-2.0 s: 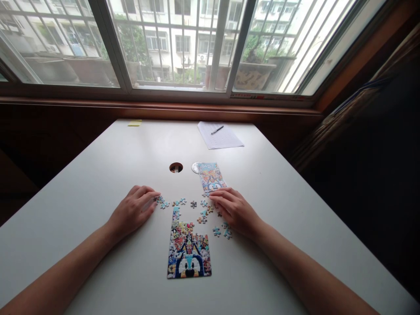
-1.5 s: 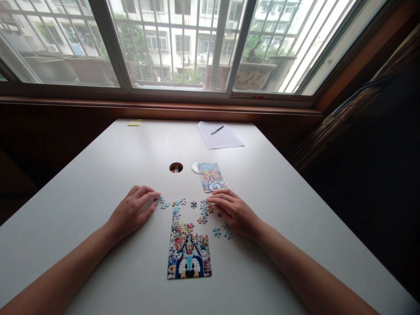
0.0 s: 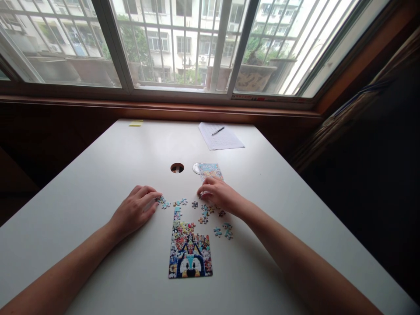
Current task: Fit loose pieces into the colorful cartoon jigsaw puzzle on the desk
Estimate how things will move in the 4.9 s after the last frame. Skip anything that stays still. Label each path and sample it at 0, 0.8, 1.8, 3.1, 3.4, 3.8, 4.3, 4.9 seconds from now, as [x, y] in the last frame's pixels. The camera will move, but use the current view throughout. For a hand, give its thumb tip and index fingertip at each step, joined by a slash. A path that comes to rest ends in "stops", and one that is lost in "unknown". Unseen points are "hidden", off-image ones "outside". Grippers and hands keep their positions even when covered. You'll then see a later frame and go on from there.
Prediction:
light blue patterned puzzle piece: [161, 200] [161, 200] [164, 194] [178, 192] [179, 191] stops
light blue patterned puzzle piece: hidden [157, 202] hidden hidden hidden hidden hidden [173, 194]
left hand: [156, 203]/[162, 197] [154, 199]/[160, 195] [163, 196]/[165, 192] [175, 193]/[176, 192] [174, 194]/[175, 193] [175, 193]/[177, 193] [173, 192]/[179, 193] [168, 189]/[175, 189]

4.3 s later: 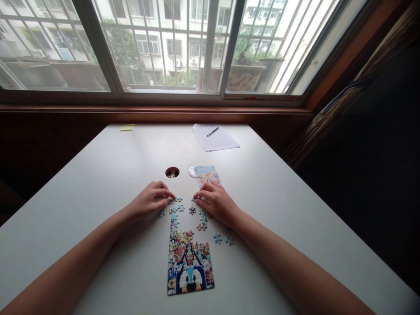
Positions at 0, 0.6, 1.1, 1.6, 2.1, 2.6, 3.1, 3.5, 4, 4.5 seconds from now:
left hand: [168, 199]/[175, 200] [163, 197]/[170, 196] [167, 197]/[172, 197] [161, 194]/[169, 194] [161, 194]/[169, 194] [163, 195]/[169, 194] [169, 197]/[172, 199] [162, 195]/[170, 196] [161, 198]/[168, 200] [156, 202]/[162, 202]

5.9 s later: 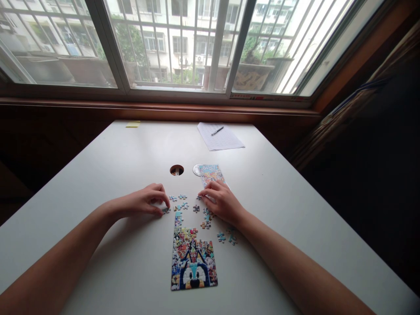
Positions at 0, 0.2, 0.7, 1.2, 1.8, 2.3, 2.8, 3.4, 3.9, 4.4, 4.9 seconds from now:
right hand: [204, 197]/[199, 197] [204, 197]/[199, 197] [204, 197]/[199, 197] [206, 194]/[201, 194] [207, 194]/[201, 194] [202, 195]/[197, 196] [182, 197]/[182, 195] [183, 194]/[182, 195] [182, 194]/[181, 196] [183, 194]/[182, 194] [191, 199]/[189, 201]

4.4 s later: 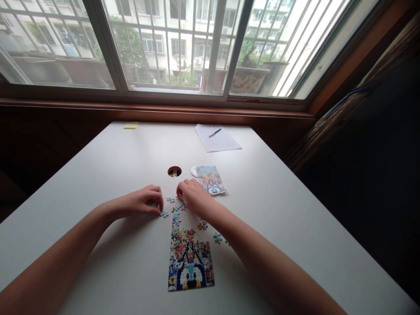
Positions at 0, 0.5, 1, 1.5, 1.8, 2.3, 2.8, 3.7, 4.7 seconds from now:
light blue patterned puzzle piece: [180, 197] [185, 202] [186, 216] stops
right hand: [181, 195]/[179, 195] [189, 200]/[187, 202] [190, 214]/[186, 217] stops

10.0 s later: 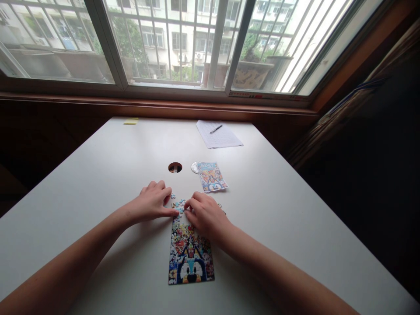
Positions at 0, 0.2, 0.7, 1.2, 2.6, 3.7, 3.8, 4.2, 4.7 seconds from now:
light blue patterned puzzle piece: [182, 212] [181, 212] [182, 212] [182, 212] [193, 208] stops
left hand: [179, 212]/[165, 204] [179, 212]/[165, 204] [180, 212]/[166, 204] [179, 212]/[165, 203] [177, 202]/[163, 200] [145, 198]/[148, 197] stops
right hand: [187, 210]/[187, 210] [185, 212]/[186, 210] [186, 211]/[187, 210] [186, 212]/[187, 210] [197, 208]/[196, 208] [227, 191]/[224, 193] [229, 193]/[226, 196] [234, 198]/[234, 202] [243, 213]/[243, 214]

